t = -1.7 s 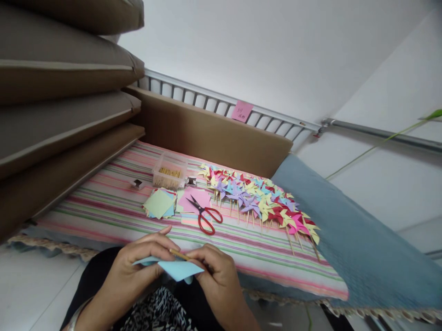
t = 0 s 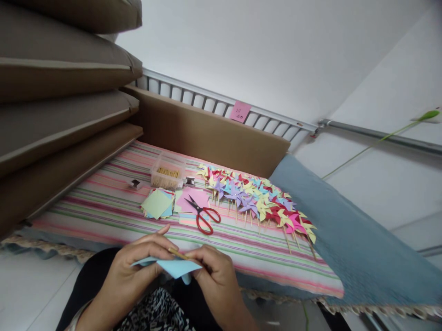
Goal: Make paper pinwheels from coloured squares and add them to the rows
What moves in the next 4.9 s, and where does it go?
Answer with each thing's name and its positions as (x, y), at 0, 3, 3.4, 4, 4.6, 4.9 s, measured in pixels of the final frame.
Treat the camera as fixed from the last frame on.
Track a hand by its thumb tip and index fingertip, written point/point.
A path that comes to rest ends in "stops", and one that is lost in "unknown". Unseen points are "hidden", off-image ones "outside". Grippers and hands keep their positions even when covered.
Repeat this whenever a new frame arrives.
light blue paper pinwheel on a stick: (173, 267) hidden (178, 245) (185, 237) (190, 240) (193, 237)

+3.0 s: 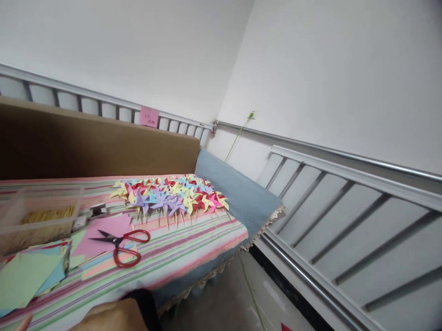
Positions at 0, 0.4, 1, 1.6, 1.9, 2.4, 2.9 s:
light blue paper pinwheel on a stick: hidden outside (64, 315) (67, 318) (73, 308) (63, 324) (71, 318)

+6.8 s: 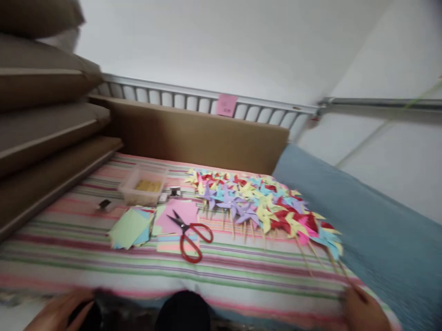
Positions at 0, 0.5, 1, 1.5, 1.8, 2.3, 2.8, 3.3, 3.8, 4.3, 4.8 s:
light green paper square: (129, 227) (129, 227) (129, 227) (130, 222) (118, 243) (129, 230) (127, 233) (129, 225) (120, 250) (130, 261) (103, 268)
right hand: (347, 285)/(342, 276) (188, 257)/(182, 254) (132, 248)/(122, 236) (133, 233)/(129, 232) (123, 249)/(116, 245) (128, 256)/(123, 246) (141, 241)/(141, 230) (138, 233)/(144, 225) (136, 248)/(143, 240) (132, 269)/(134, 271) (186, 249)/(186, 230)

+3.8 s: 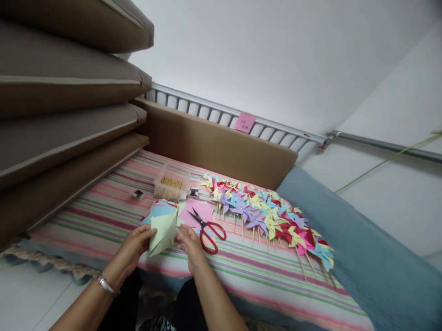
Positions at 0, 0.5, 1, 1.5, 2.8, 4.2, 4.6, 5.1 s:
light green paper square: (163, 232) (171, 241) (148, 244) (149, 244) (168, 265) (193, 330) (196, 298) (169, 284)
red-handled scissors: (205, 226) (205, 226) (204, 226) (206, 227) outside (233, 305) (229, 302) outside
left hand: (159, 230)/(156, 233) (170, 247)/(170, 243) (151, 249)/(149, 245) (151, 250)/(151, 246) (167, 280)/(168, 273) outside (194, 316)/(198, 303) (176, 302)/(174, 293)
right hand: (178, 231)/(178, 227) (179, 246)/(176, 249) (209, 241)/(208, 226) (213, 238)/(214, 220) outside outside/(223, 299) (218, 316)/(221, 286) outside

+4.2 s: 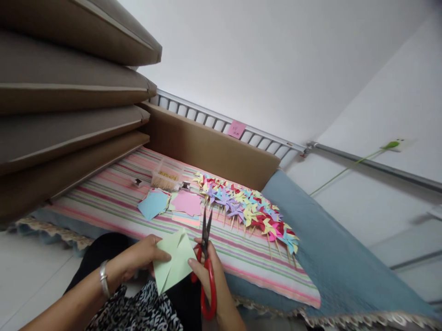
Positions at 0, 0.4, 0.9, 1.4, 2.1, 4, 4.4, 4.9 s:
light green paper square: (174, 259) (179, 244) (160, 235) (161, 238) (164, 241) (157, 237) (160, 242) (161, 243)
red-handled scissors: (204, 252) (203, 251) (190, 294) (187, 294) (187, 294) (185, 281) (185, 293) (185, 293)
left hand: (175, 254)/(174, 256) (175, 243)/(179, 242) (165, 236)/(164, 235) (165, 239)/(166, 238) (167, 241)/(167, 240) (160, 236)/(160, 232) (162, 239)/(162, 236) (164, 240)/(164, 237)
right hand: (192, 258)/(196, 241) (191, 246)/(196, 234) (178, 296)/(176, 289) (177, 301)/(174, 303) (177, 301)/(174, 302) (173, 282)/(173, 275) (174, 300)/(171, 297) (174, 300)/(172, 299)

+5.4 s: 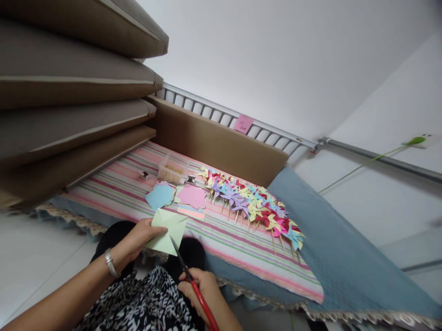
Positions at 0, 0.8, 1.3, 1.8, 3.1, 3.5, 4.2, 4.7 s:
light green paper square: (167, 231) (174, 249) (167, 231) (165, 231) (167, 233) (160, 233) (179, 236) (162, 228)
red-handled scissors: (189, 278) (199, 237) (194, 243) (189, 279) (189, 280) (208, 284) (203, 232) (192, 265)
left hand: (170, 229)/(169, 228) (175, 241)/(178, 242) (173, 230)/(173, 225) (169, 229)/(169, 227) (172, 232)/(171, 231) (164, 231)/(165, 230) (174, 233)/(177, 234) (165, 228)/(166, 226)
right hand: (180, 285)/(178, 284) (188, 245)/(191, 230) (183, 244)/(187, 233) (179, 287)/(177, 285) (182, 286)/(178, 289) (206, 295)/(195, 273) (190, 236)/(195, 224) (180, 269)/(181, 261)

